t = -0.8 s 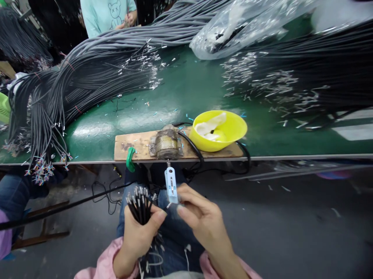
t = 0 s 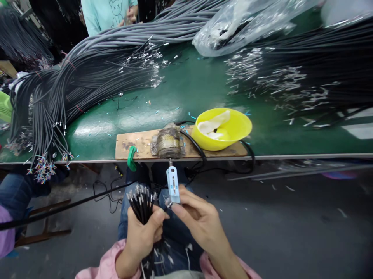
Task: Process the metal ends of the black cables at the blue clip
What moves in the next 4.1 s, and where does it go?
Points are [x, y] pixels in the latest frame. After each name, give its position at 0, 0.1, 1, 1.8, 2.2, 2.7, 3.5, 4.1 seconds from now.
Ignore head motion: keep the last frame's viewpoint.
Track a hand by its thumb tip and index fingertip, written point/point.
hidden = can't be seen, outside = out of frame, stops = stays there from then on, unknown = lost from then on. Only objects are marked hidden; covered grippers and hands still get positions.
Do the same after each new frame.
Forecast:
bundle of black cables with metal ends: [143, 213] [141, 212] [142, 213] [144, 207] [145, 213] [143, 213] [147, 215] [153, 213]
left hand: [161, 205]/[165, 218] [160, 206]/[164, 216] [166, 213]/[164, 216] [170, 206]/[169, 212] [164, 206]/[171, 206] [163, 208]/[163, 217] [166, 211]/[163, 217] [171, 213]/[166, 219]
right hand: [169, 201]/[166, 208] [171, 201]/[168, 210] [172, 210]/[168, 216] [179, 170]/[159, 178] [176, 198]/[179, 200] [175, 199]/[178, 216] [167, 206]/[171, 213] [170, 203]/[170, 209]

